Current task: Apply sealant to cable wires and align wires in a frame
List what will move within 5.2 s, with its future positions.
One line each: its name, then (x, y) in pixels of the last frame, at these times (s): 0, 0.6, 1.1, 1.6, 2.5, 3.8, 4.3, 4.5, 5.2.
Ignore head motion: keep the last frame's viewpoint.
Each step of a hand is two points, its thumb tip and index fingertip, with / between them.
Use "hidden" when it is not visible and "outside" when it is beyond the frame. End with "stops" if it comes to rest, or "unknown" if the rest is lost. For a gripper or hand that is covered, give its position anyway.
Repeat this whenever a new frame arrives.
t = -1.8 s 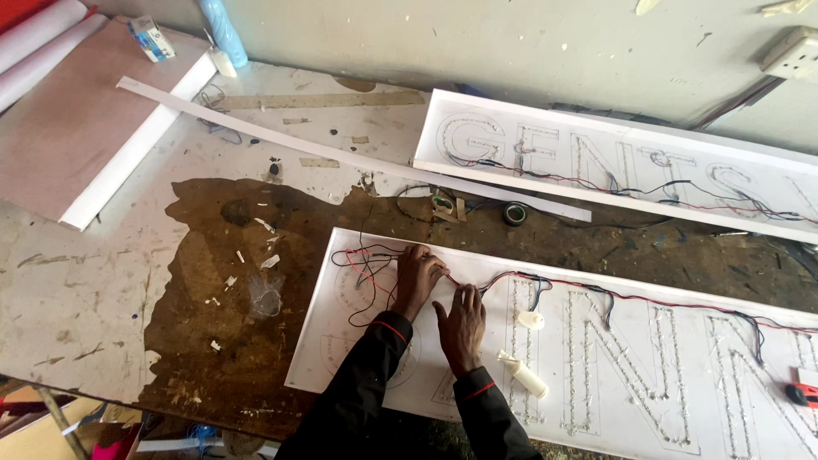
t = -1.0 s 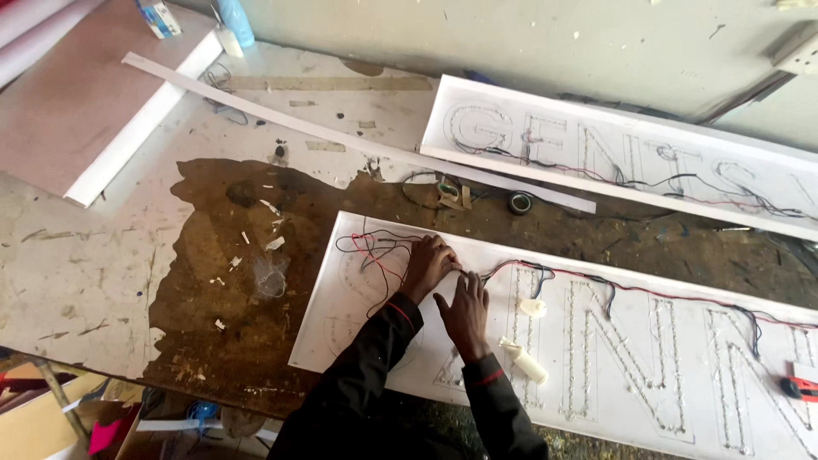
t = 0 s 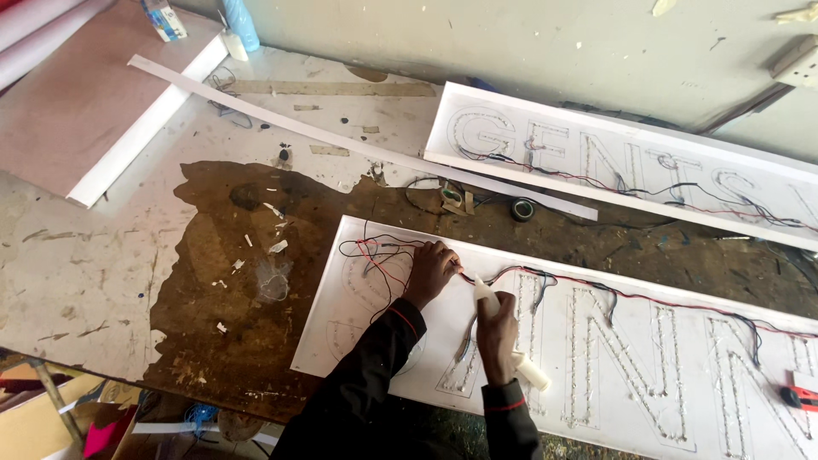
white sealant squeeze bottle with nozzle: (486, 296) (474, 288) (473, 290) (473, 288) (474, 287) (478, 289) (475, 289) (494, 286) (505, 294)
right hand: (483, 297)/(495, 296) (470, 293)/(481, 289) (470, 294)/(481, 288) (470, 290)/(482, 286) (470, 289)/(479, 285) (475, 288)/(485, 281) (475, 286)/(482, 286) (492, 287)/(502, 289) (520, 310)/(528, 289)

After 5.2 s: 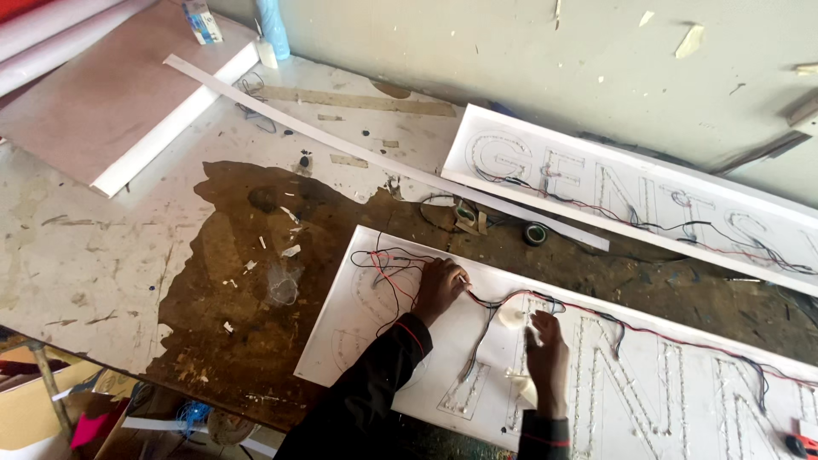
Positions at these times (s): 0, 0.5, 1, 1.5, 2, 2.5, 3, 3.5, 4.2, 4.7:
slim cream spray bottle: (525, 390) (516, 371) (491, 311) (482, 308) (488, 317) (494, 336) (511, 356) stops
right hand: (526, 333)/(536, 312) (505, 380)/(515, 372) (475, 310)/(486, 306) (480, 293)/(479, 312) (487, 308)/(489, 334) (489, 339)/(505, 324) (443, 323)/(477, 298) (445, 309)/(478, 296) (456, 314)/(474, 299) (453, 322)/(467, 311)

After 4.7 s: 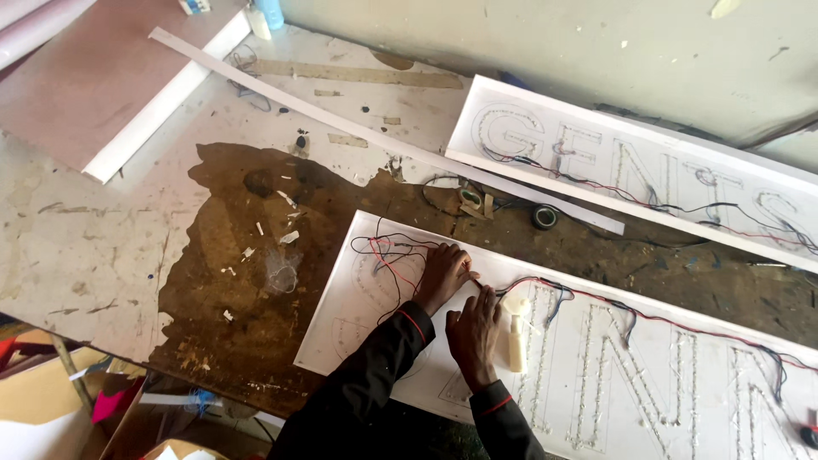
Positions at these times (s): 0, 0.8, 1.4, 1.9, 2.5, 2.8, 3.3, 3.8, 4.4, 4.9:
red and black cable wires: (476, 280) (473, 282) (467, 272) (464, 267) (432, 250) (410, 241) (421, 247) (412, 246) (412, 241) (415, 238)
left hand: (479, 278)/(468, 267) (478, 277)/(468, 269) (423, 295)/(420, 276) (399, 292)/(377, 272) (382, 268)/(377, 255) (379, 253)/(381, 236) (389, 279)/(384, 257) (386, 274)/(352, 258) (350, 292)/(365, 276) (357, 305)/(356, 290)
right hand: (456, 315)/(471, 303) (454, 317)/(468, 306) (455, 309)/(467, 306) (450, 307)/(465, 298) (420, 271)/(419, 254) (407, 248)/(410, 248) (409, 266)/(408, 252) (392, 260)/(393, 243) (394, 249)/(383, 235) (392, 239)/(388, 231)

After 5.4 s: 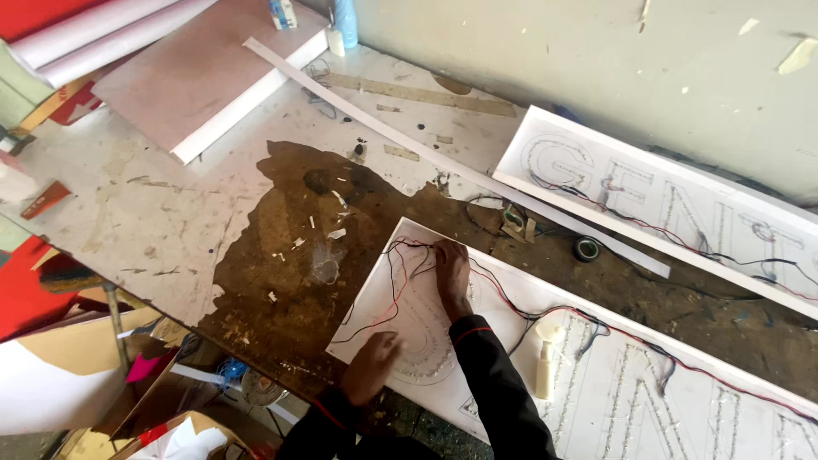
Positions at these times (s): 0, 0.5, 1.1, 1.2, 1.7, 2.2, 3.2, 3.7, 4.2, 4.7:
red and black cable wires: (456, 252) (457, 254) (452, 258) (452, 260) (451, 259) (461, 263) (465, 266) (468, 264) (466, 261) (473, 265)
left hand: (403, 340)/(404, 332) (443, 267)/(429, 253) (436, 255)/(430, 257) (444, 261)/(434, 259) (445, 269)/(436, 269) (440, 266)/(435, 266) (460, 262)/(454, 258) (458, 257)/(451, 255) (463, 261)/(457, 258) (461, 259)/(461, 258)
right hand: (437, 249)/(433, 244) (455, 255)/(450, 247) (455, 266)/(450, 258) (456, 267)/(453, 259) (452, 268)/(450, 260) (467, 274)/(465, 268) (470, 267)/(473, 271) (473, 265)/(476, 269) (470, 266)/(473, 275) (480, 274)/(483, 272)

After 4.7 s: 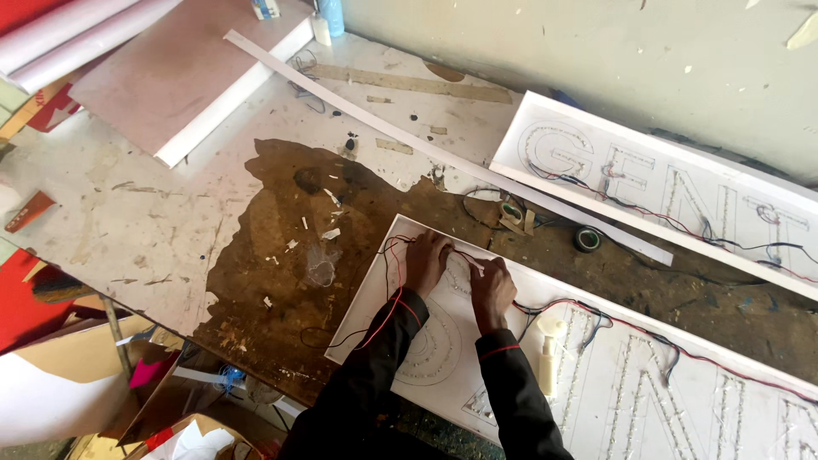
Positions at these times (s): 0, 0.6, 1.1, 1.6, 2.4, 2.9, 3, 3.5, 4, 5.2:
white sealant squeeze bottle with nozzle: (551, 326) (551, 326) (551, 326) (551, 326) (551, 326) (551, 326) (551, 326) (551, 326) (522, 294) (496, 282)
red and black cable wires: (463, 254) (462, 253) (459, 254) (456, 253) (476, 266) (480, 269) (481, 268) (483, 271) (482, 271) (473, 265)
left hand: (450, 249)/(450, 247) (451, 251)/(449, 247) (449, 251)/(447, 248) (450, 246)/(446, 245) (470, 258)/(450, 247) stops
right hand: (470, 263)/(473, 261) (471, 259)/(469, 261) (471, 260)/(470, 264) (459, 266)/(462, 263) (483, 289)/(494, 270) (473, 288)/(493, 271) (474, 288)/(492, 272) (549, 336)/(581, 329) (515, 302)/(529, 298) (491, 283)/(501, 286)

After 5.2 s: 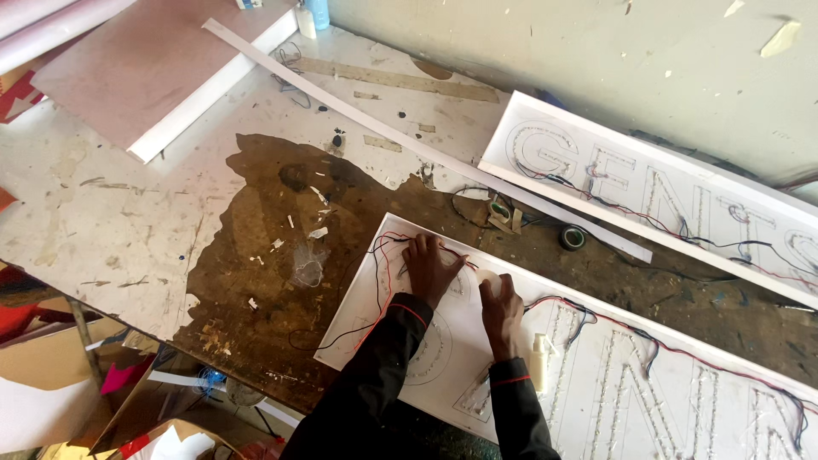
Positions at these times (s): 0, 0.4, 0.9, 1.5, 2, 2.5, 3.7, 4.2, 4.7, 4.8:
white sealant squeeze bottle with nozzle: (489, 279) (488, 277) (489, 279) (486, 276) (510, 279) (523, 285) stops
slim cream spray bottle: (541, 365) (541, 365) (541, 365) (541, 365) (541, 365) (541, 365) (491, 274) (491, 287) (471, 343) (471, 343)
right hand: (485, 279)/(494, 283) (482, 278)/(492, 283) (486, 281)/(495, 287) (483, 276)/(491, 281) (506, 284)/(509, 288) (514, 291)/(537, 282) (485, 257)/(485, 284) (478, 270)/(488, 292) (485, 292)/(489, 289) (482, 283)/(486, 274)

